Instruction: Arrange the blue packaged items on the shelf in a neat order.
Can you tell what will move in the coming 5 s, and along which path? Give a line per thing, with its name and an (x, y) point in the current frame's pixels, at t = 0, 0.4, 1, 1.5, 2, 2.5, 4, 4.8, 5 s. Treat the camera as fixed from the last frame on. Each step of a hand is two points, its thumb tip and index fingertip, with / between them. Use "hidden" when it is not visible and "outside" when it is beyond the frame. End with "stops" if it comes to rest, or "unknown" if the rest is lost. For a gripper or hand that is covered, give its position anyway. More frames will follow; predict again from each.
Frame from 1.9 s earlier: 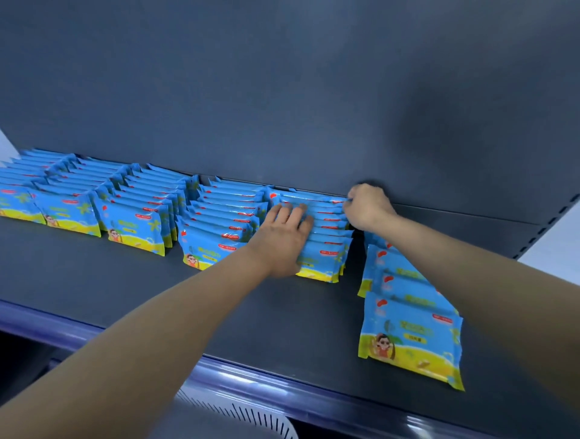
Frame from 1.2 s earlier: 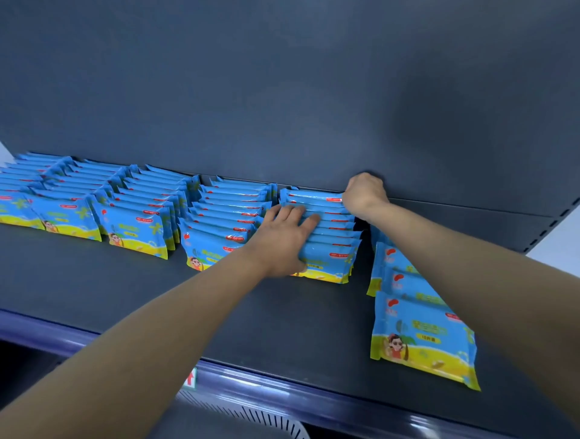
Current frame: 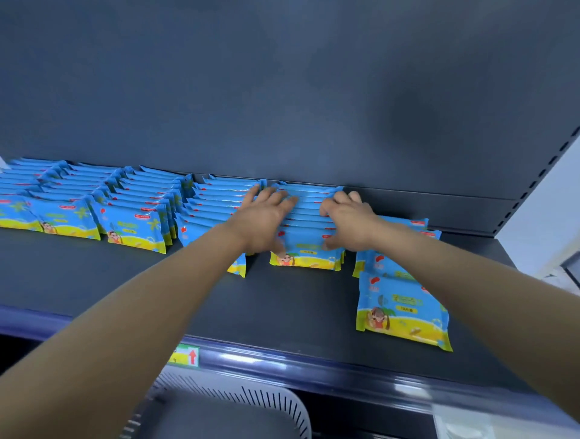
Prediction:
blue and yellow wipes pack: (207, 244) (216, 249) (230, 260) (366, 303) (389, 324) (388, 286) (390, 247) stops
bunch of blue wipes packs: (401, 282) (401, 282) (401, 282) (405, 274) (406, 265) (405, 243) (395, 212) (397, 211) (386, 209)
left hand: (289, 251)/(295, 194) (220, 246)/(223, 219) (226, 257)/(224, 242) (399, 302)/(399, 279) (393, 327)/(389, 268) (395, 288)/(382, 234) (378, 259)/(389, 195) (381, 242)/(383, 180) (329, 251)/(340, 188)
right hand: (318, 243)/(322, 211) (306, 248)/(304, 206) (345, 223)/(345, 204) (416, 233)/(417, 223) (402, 238)/(414, 227) (396, 227)/(403, 234) (408, 220)/(417, 204) (433, 192)/(429, 192) (389, 210)/(397, 189)

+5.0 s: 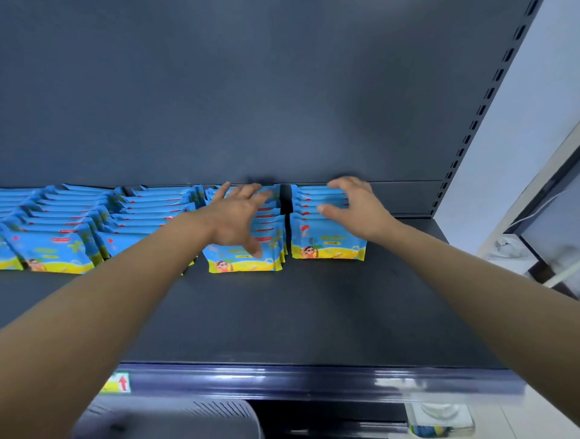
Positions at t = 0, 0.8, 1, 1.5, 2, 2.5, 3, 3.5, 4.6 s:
blue and yellow wipes pack: (241, 253) (248, 254) (266, 270) (333, 248) (319, 248) (320, 248) (322, 247) (331, 248) (309, 251)
left hand: (263, 253)/(270, 187) (245, 249)/(245, 235) (259, 263)/(256, 246) (329, 241)/(332, 215) (250, 247)/(254, 198) (255, 262)/(255, 197) (313, 257)/(299, 194) (318, 255)/(303, 195) (231, 247)/(236, 197)
right hand: (319, 204)/(328, 182) (321, 241)/(318, 197) (331, 239)/(334, 194) (345, 256)/(361, 202) (333, 253)/(360, 192) (332, 252)/(357, 195) (352, 190)/(340, 202) (358, 201)/(346, 208) (282, 195)/(278, 199)

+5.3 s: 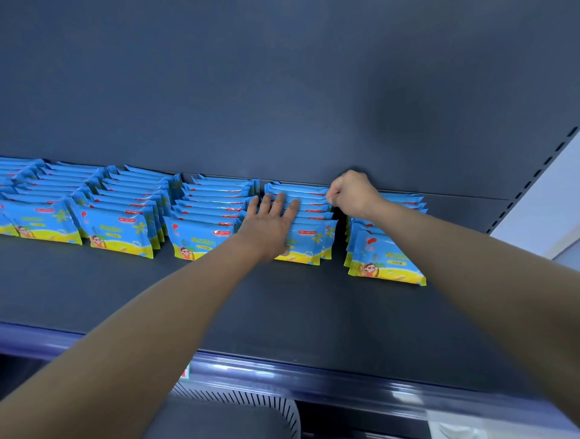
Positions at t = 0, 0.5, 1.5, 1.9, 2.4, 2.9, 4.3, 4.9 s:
blue and yellow wipes pack: (199, 240) (199, 240) (199, 240) (199, 240) (210, 245) (263, 254) (288, 249) (288, 253)
bunch of blue wipes packs: (301, 211) (303, 213) (278, 213) stops
left hand: (289, 246)/(295, 193) (298, 248)/(297, 193) (209, 247)/(217, 191) (208, 236)/(213, 198) (200, 243)/(209, 198) (210, 248)/(211, 201) (211, 237)/(225, 190) (218, 235)/(223, 185)
right hand: (340, 198)/(337, 201) (340, 218)/(336, 217) (292, 239)/(274, 203) (222, 243)/(235, 228) (228, 238)/(228, 218) (289, 248)/(289, 238) (300, 246)/(298, 209) (290, 249)/(295, 203)

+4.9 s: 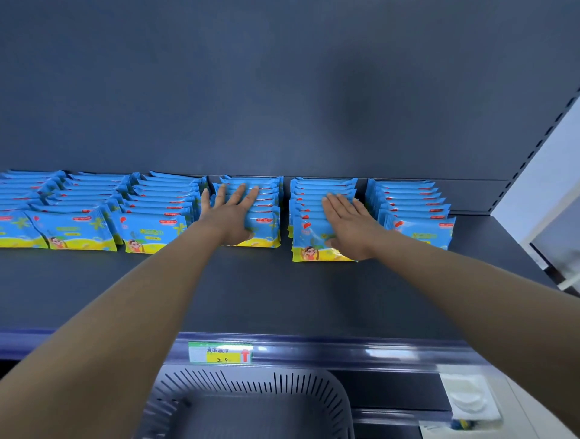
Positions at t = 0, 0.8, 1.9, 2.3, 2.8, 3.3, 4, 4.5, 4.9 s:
blue and yellow wipes pack: (324, 241) (322, 239) (252, 239) (249, 239) (247, 237) (247, 238) (235, 236) stops
bunch of blue wipes packs: (323, 197) (323, 197) (323, 197) (323, 197) (323, 197) (323, 197) (323, 197) (323, 197) (332, 208)
left hand: (252, 231)/(254, 184) (246, 224)/(253, 187) (230, 235)/(229, 203) (246, 239)/(229, 206) (245, 234)/(231, 206) (239, 233)/(229, 200) (294, 229)/(292, 189) (310, 226)/(294, 203) (317, 234)/(315, 183)
right hand: (324, 237)/(325, 195) (334, 243)/(326, 207) (250, 230)/(258, 207) (268, 231)/(280, 210) (261, 221)/(273, 210) (266, 223)/(274, 204) (335, 228)/(332, 198) (365, 222)/(367, 210) (364, 218)/(371, 203)

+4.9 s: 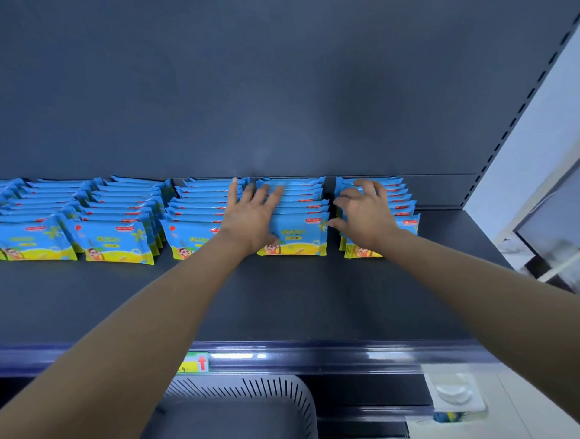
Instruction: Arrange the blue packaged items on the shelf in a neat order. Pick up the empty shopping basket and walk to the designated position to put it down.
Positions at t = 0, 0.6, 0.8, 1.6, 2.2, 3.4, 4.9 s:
gray plastic basket: (231, 414) (231, 414) (231, 414) (231, 414) (231, 414) (243, 415) outside
left hand: (281, 236)/(278, 183) (296, 236)/(296, 191) (316, 238)/(313, 188) (360, 235)/(345, 204) (331, 218)/(326, 194) outside/(61, 421) outside
right hand: (328, 218)/(337, 202) (384, 248)/(376, 194) (384, 245)/(378, 194) (397, 236)/(412, 204) (386, 219)/(396, 182) outside/(272, 413) unknown

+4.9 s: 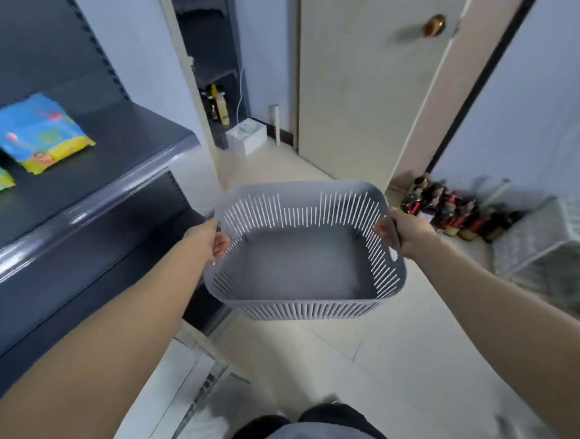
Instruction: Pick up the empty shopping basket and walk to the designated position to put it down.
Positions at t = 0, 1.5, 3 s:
gray plastic basket: (305, 253) outside outside
left hand: (219, 224)/(226, 232) outside outside
right hand: (385, 212)/(387, 218) outside outside

